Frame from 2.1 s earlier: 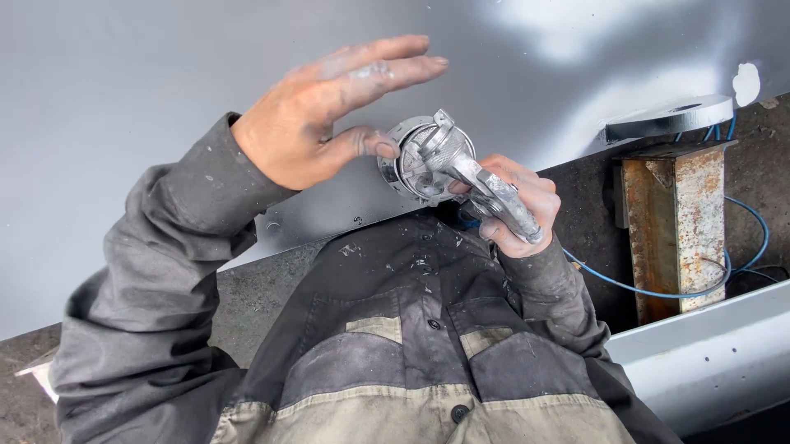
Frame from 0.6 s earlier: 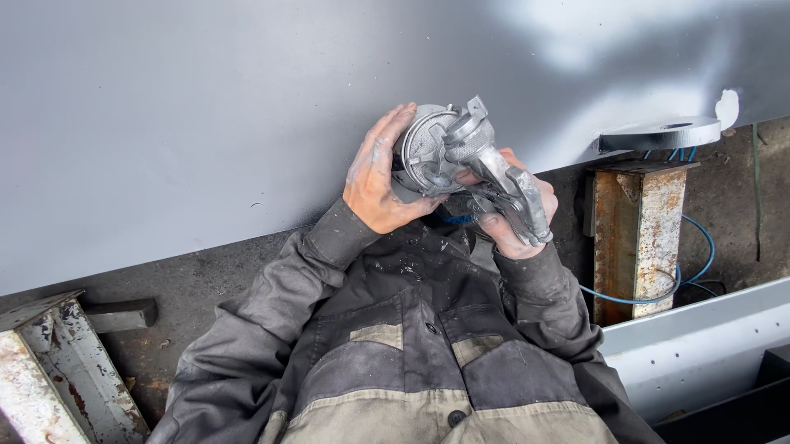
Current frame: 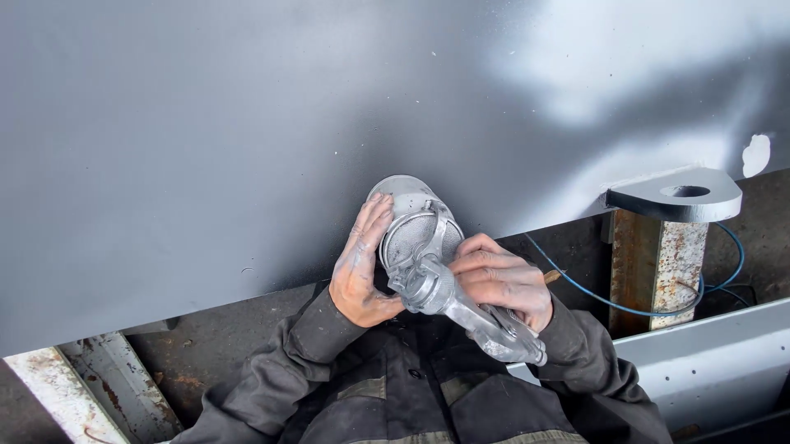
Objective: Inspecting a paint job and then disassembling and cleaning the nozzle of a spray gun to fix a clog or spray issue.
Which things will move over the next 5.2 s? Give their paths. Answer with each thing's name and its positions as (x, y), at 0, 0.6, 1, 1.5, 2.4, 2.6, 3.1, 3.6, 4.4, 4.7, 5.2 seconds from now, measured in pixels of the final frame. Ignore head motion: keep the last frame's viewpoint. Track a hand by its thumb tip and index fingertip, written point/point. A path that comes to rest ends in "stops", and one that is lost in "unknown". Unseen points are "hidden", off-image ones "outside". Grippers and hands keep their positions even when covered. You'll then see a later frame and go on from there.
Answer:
silver spray gun with paint cup: (428, 271) (423, 288) (427, 278) (428, 271) (440, 259) (442, 263) (435, 261) (432, 264) (435, 271) (446, 269) (443, 277)
left hand: (435, 284)/(393, 210) (424, 256)/(368, 217) (419, 247)/(363, 214) (438, 276)/(388, 209) (397, 316)/(415, 200) (392, 301)/(425, 206) (403, 246)/(421, 208) (433, 213)/(472, 191) (441, 211)/(442, 217) (444, 169)/(451, 172) (454, 225)/(360, 263)
right hand: (467, 333)/(455, 305) (484, 315)/(445, 314) (497, 297)/(450, 293) (483, 302)/(449, 283) (465, 300)/(460, 267) (457, 305)/(459, 268) (458, 304)/(459, 271) (442, 303)/(452, 269) (480, 312)/(449, 282) (469, 313)/(448, 280) (451, 324)/(442, 276)

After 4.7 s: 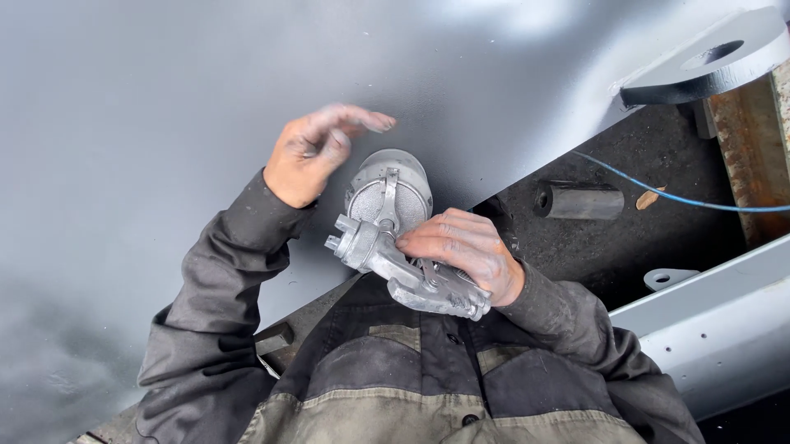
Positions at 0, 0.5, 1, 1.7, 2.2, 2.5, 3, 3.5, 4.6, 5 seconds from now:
silver spray gun with paint cup: (390, 241) (391, 248) (395, 254) (583, 306) outside outside outside outside outside outside
left hand: (356, 150)/(384, 147) (357, 201)/(304, 258) (276, 263)/(284, 155) (235, 303)/(250, 277) outside outside (614, 194)/(618, 183) unknown
right hand: (419, 275)/(400, 250) (425, 288)/(410, 245) (422, 314)/(402, 236) (611, 362)/(585, 297) outside outside outside outside outside outside

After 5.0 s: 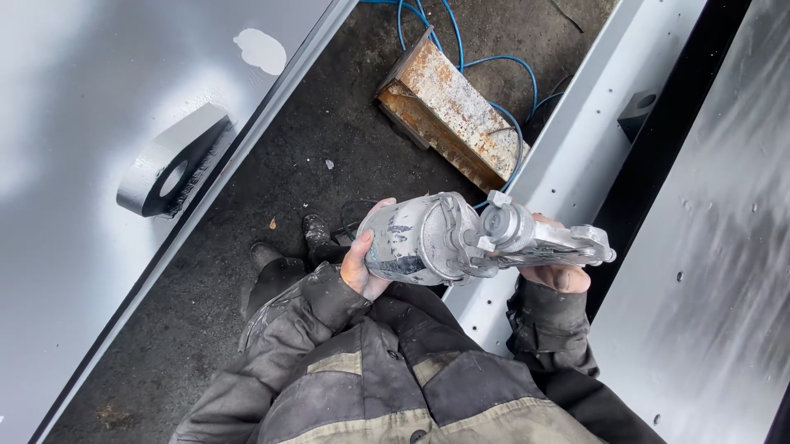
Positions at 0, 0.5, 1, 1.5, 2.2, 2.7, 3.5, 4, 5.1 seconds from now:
silver spray gun with paint cup: (475, 241) (472, 255) (482, 256) (493, 261) (513, 258) (499, 247) (445, 231) (255, 295) outside
left hand: (368, 228)/(393, 194) (365, 245)/(385, 208) (374, 249)/(389, 214) (388, 253)/(400, 211) (402, 292)/(389, 221) (394, 294)/(376, 223) (341, 285)/(333, 225) (164, 372)/(144, 343) outside
right hand: (563, 288)/(508, 230) (586, 288)/(493, 232) (594, 282)/(550, 259) (593, 294)/(537, 278) (634, 265)/(548, 252) (622, 238)/(542, 232) (572, 214)/(498, 222) (386, 270)/(289, 251) (328, 384)/(257, 329)

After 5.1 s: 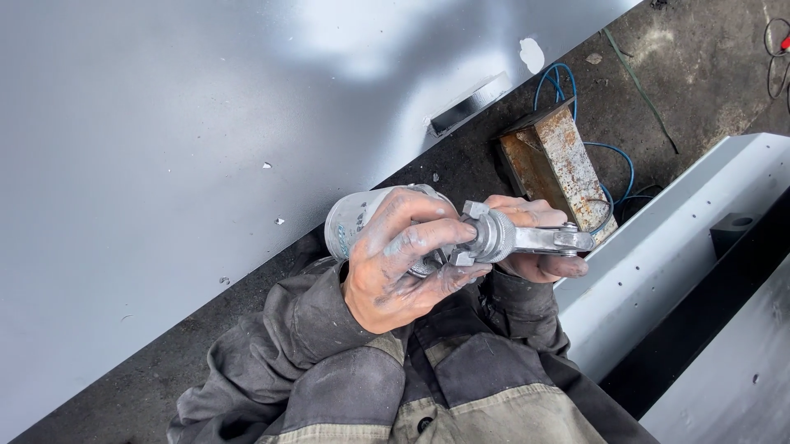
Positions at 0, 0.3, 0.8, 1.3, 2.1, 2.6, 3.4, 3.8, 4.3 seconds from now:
silver spray gun with paint cup: (467, 234) (466, 235) (471, 240) (475, 248) (472, 247) (472, 247) (468, 238) (456, 224) (539, 190)
left hand: (481, 271)/(469, 231) (471, 273)/(468, 247) (468, 279)/(470, 254) (466, 283)/(476, 265) (460, 279)/(464, 265) (464, 277)/(471, 256) (468, 257)/(453, 243) (443, 225)/(432, 228) (429, 207)/(423, 210)
right hand: (583, 267)/(519, 221) (579, 260)/(535, 225) (593, 293)/(493, 243) (595, 298)/(498, 248) (587, 304)/(494, 258) (576, 308)/(508, 259) (558, 300)/(498, 259) (529, 293)/(481, 229) (640, 242)/(576, 183)

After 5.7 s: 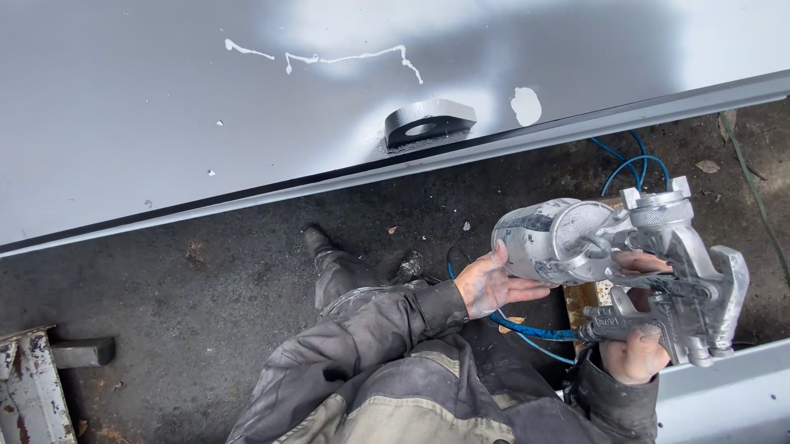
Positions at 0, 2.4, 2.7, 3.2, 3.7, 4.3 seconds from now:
silver spray gun with paint cup: (617, 253) (732, 174) (738, 198) (734, 235) (673, 267) (625, 306)
left hand: (500, 242)/(539, 251) (274, 347)/(274, 347) (255, 340)/(259, 334) (293, 265)/(290, 260) (507, 232)/(554, 244) (510, 257)/(546, 241)
right hand: (652, 322)/(642, 260) outside/(761, 166) outside/(764, 203) outside/(766, 230) outside/(725, 265) (723, 391)/(692, 308)

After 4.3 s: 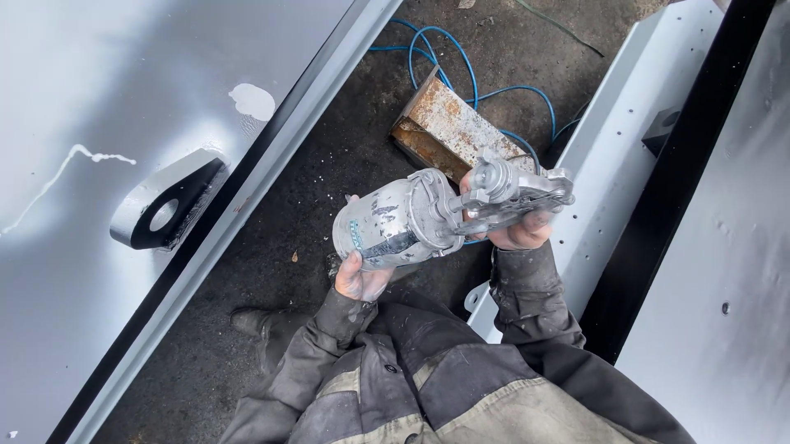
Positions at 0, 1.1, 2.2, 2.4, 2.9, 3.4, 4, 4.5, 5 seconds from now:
silver spray gun with paint cup: (451, 210) (469, 237) (461, 240) (460, 241) (457, 240) (458, 248) (470, 258) (456, 248) (444, 250)
left hand: (349, 245)/(364, 206) (428, 225)/(434, 218) (425, 254)/(423, 249) (423, 257)/(421, 251) (416, 246)/(420, 233) (431, 248)/(428, 245) (351, 238)/(356, 263) (387, 234)/(424, 231) (386, 237)/(411, 238)
right hand: (547, 218)/(489, 171) (538, 276)/(485, 240) (531, 265)/(484, 236) (531, 268)/(482, 238) (518, 261)/(481, 235) (519, 280)/(480, 254) (554, 297)/(499, 255) (512, 282)/(479, 238) (482, 280)/(477, 240)

